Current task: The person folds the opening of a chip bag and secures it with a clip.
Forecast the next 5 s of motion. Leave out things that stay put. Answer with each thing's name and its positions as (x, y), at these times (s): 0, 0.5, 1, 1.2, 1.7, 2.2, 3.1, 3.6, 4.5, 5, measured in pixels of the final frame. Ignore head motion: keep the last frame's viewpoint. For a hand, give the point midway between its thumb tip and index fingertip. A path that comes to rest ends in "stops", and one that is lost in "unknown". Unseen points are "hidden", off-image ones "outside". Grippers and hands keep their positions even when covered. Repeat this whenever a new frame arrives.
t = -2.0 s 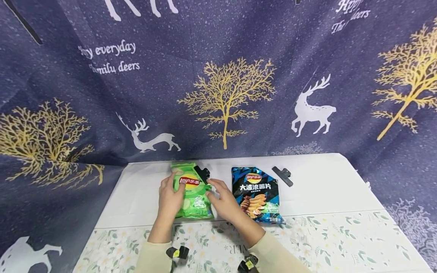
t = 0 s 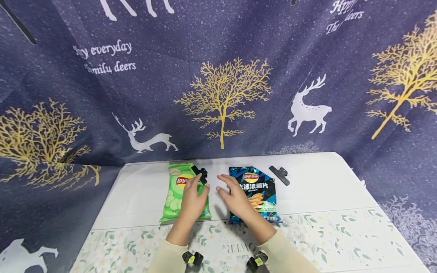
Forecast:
left hand: (203, 179) (207, 180) (212, 180) (215, 180) (222, 181) (228, 182) (233, 188) stops
right hand: (216, 182) (222, 181) (228, 180) (230, 179) (235, 179) (240, 177) (247, 176) (254, 174) (265, 172) (266, 175)

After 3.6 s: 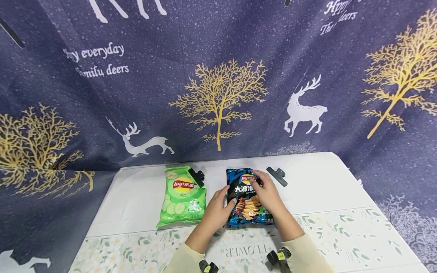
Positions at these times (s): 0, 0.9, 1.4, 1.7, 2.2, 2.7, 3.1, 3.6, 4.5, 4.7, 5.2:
blue and black chip bag: (249, 197) (250, 198) (250, 197) (250, 197) (250, 197) (249, 196) (249, 196) (249, 194) (247, 192) (246, 190) (243, 186)
left hand: (231, 192) (232, 192) (232, 193) (232, 193) (231, 193) (230, 193) (230, 193) (230, 192) (229, 188) (229, 187) (226, 183)
right hand: (251, 176) (262, 173) (263, 176) (263, 177) (265, 178) (266, 178) (269, 178) (269, 176) (267, 172) (267, 171) (265, 168)

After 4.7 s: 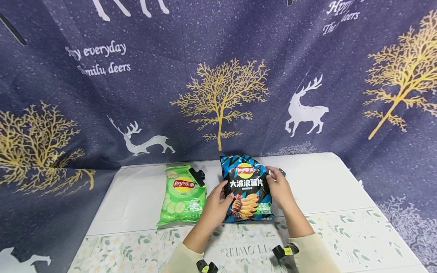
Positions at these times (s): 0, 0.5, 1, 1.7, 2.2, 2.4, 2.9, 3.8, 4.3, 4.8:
blue and black chip bag: (247, 190) (244, 186) (242, 183) (240, 181) (238, 181) (238, 181) (239, 181) (240, 184) stops
left hand: (229, 186) (227, 183) (224, 181) (219, 178) (213, 175) (214, 172) (222, 160) (238, 151) (242, 156) (242, 158)
right hand: (267, 171) (266, 168) (264, 169) (262, 169) (260, 170) (260, 170) stops

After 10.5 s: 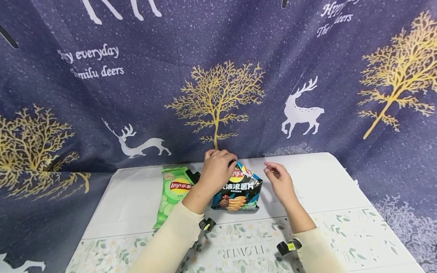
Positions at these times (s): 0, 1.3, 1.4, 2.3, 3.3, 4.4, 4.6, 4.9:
black bag clip: (275, 174) (274, 176) (274, 176) (274, 177) (274, 178) (272, 174) (270, 172) (267, 170)
right hand: (265, 166) (278, 172) (279, 173) (280, 175) (279, 175) (276, 169) (275, 169) (272, 167)

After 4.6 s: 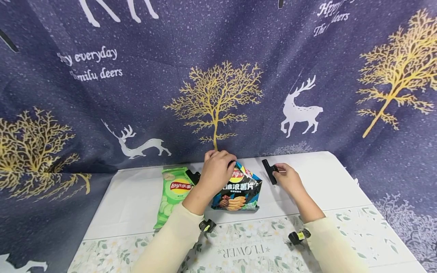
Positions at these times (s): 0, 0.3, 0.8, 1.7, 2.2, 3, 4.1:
black bag clip: (270, 171) (266, 169) (264, 168) (258, 168) (256, 167) (253, 168) (251, 170)
right hand: (274, 168) (271, 166) (269, 166) (264, 164) (262, 163) (258, 164) (256, 165)

